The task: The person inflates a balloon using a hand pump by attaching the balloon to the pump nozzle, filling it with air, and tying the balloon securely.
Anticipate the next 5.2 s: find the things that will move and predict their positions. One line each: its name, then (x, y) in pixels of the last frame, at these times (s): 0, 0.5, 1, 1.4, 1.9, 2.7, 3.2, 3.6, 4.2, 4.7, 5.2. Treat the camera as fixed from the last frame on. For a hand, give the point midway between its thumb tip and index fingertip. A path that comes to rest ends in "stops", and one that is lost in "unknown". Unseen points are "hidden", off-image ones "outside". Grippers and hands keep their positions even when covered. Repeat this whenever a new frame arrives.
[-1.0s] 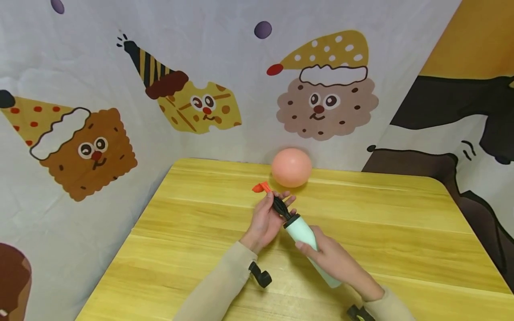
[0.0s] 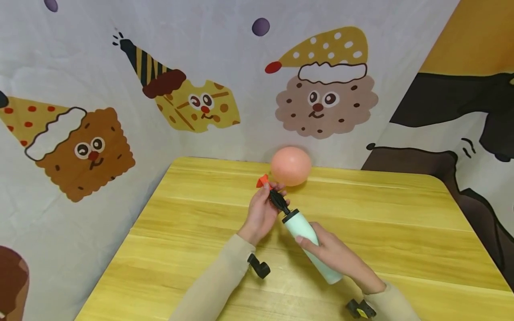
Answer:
red balloon: (263, 181) (256, 185) (248, 188) (227, 175) (241, 179) (233, 177) (239, 176) (223, 171) (239, 179) (216, 175) (237, 180)
mint green hand pump: (304, 233) (294, 230) (287, 231) (282, 238) (282, 230) (288, 244) (280, 231) (288, 246) (280, 233) (284, 247) (279, 234)
left hand: (272, 184) (259, 186) (260, 191) (243, 184) (258, 192) (249, 190) (256, 192) (239, 184) (255, 195) (233, 187) (252, 195)
right hand: (301, 234) (295, 234) (289, 237) (285, 245) (282, 236) (290, 250) (282, 238) (293, 254) (281, 239) (288, 254) (282, 240)

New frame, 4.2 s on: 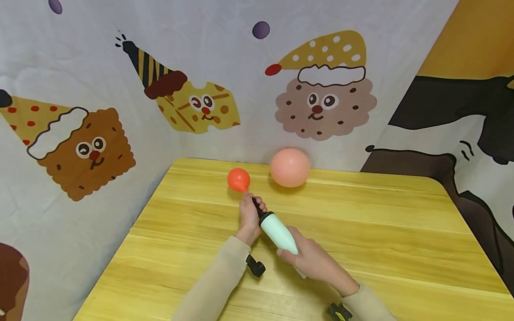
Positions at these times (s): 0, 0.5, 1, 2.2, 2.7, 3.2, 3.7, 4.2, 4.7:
red balloon: (239, 180) (216, 176) (237, 181) (233, 178) (214, 171) (234, 182) (211, 172) (226, 175) (218, 173)
mint green hand pump: (279, 234) (282, 248) (278, 234) (274, 232) (286, 242) (280, 236) (284, 244) (281, 236) (278, 235)
left hand: (254, 196) (233, 188) (252, 196) (249, 195) (234, 185) (251, 198) (231, 187) (244, 193) (237, 189)
right hand: (280, 240) (287, 255) (281, 241) (275, 237) (291, 250) (281, 242) (289, 251) (284, 243) (283, 242)

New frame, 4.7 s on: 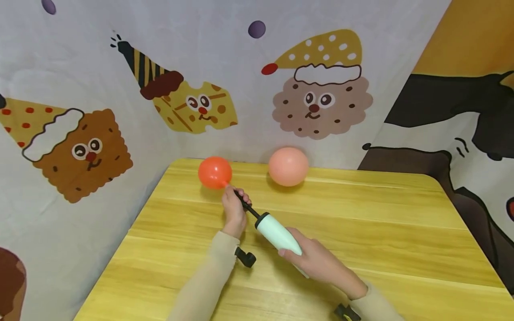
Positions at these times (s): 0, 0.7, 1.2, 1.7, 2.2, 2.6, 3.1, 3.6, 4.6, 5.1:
red balloon: (215, 173) (220, 179) (213, 180) (210, 182) (222, 185) (204, 176) (215, 180) (221, 183) (219, 181) (221, 178)
mint green hand pump: (276, 234) (276, 237) (278, 239) (282, 244) (274, 234) (283, 241) (282, 242) (273, 233) stops
left hand: (235, 188) (239, 195) (231, 193) (232, 197) (245, 200) (228, 189) (236, 196) (242, 196) (242, 198) (240, 193)

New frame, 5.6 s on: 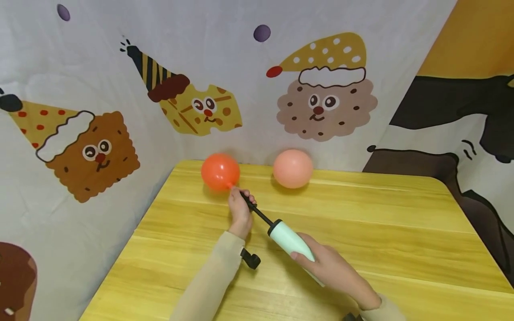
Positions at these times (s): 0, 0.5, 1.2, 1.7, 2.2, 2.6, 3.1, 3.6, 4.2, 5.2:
red balloon: (221, 172) (228, 180) (210, 177) (221, 181) (221, 173) (204, 174) (219, 180) (222, 181) (210, 178) (223, 181)
mint green hand pump: (289, 241) (278, 233) (289, 244) (279, 235) (278, 232) (295, 244) (283, 235) (278, 231) (301, 243) (284, 236)
left hand: (240, 189) (249, 197) (232, 192) (244, 198) (240, 190) (228, 187) (242, 196) (246, 195) (235, 192) (241, 194)
right hand: (293, 244) (280, 236) (296, 248) (283, 239) (284, 238) (303, 249) (289, 238) (284, 235) (306, 246) (291, 241)

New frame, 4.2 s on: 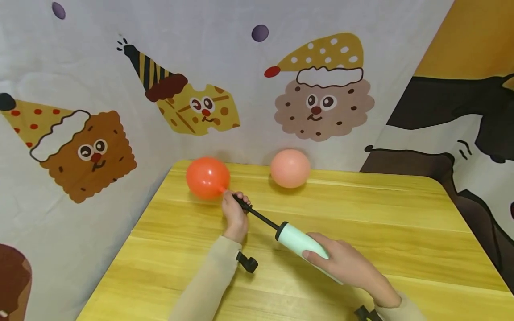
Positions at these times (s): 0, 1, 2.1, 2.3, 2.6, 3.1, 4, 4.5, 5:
red balloon: (208, 178) (220, 181) (227, 182) (224, 181) (218, 176) (215, 179) (213, 177) (211, 181) (224, 182)
mint green hand pump: (299, 243) (282, 236) (282, 236) (279, 234) (285, 238) (290, 243) (284, 240) (289, 246) (278, 238)
left hand: (233, 192) (239, 194) (251, 202) (248, 199) (239, 192) (238, 197) (234, 194) (235, 200) (248, 204)
right hand: (304, 245) (289, 241) (287, 239) (284, 238) (292, 241) (296, 246) (292, 243) (294, 250) (282, 241)

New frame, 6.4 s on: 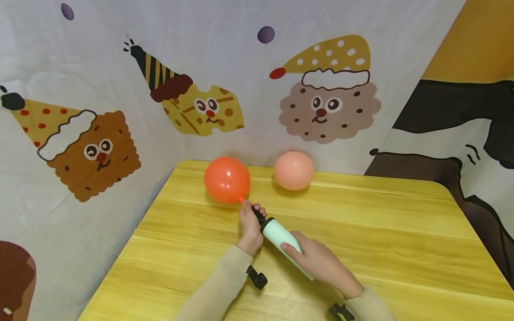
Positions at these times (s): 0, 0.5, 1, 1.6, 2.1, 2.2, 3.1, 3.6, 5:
red balloon: (227, 180) (226, 181) (215, 182) (228, 178) (234, 164) (242, 164) (308, 162) (305, 159) (246, 208)
mint green hand pump: (281, 238) (281, 240) (301, 245) (366, 225) (366, 230) stops
left hand: (251, 203) (253, 205) (243, 199) (250, 192) (260, 197) (267, 200) (297, 222) (304, 232) (278, 219)
right hand: (285, 241) (286, 243) (311, 248) (374, 232) unknown

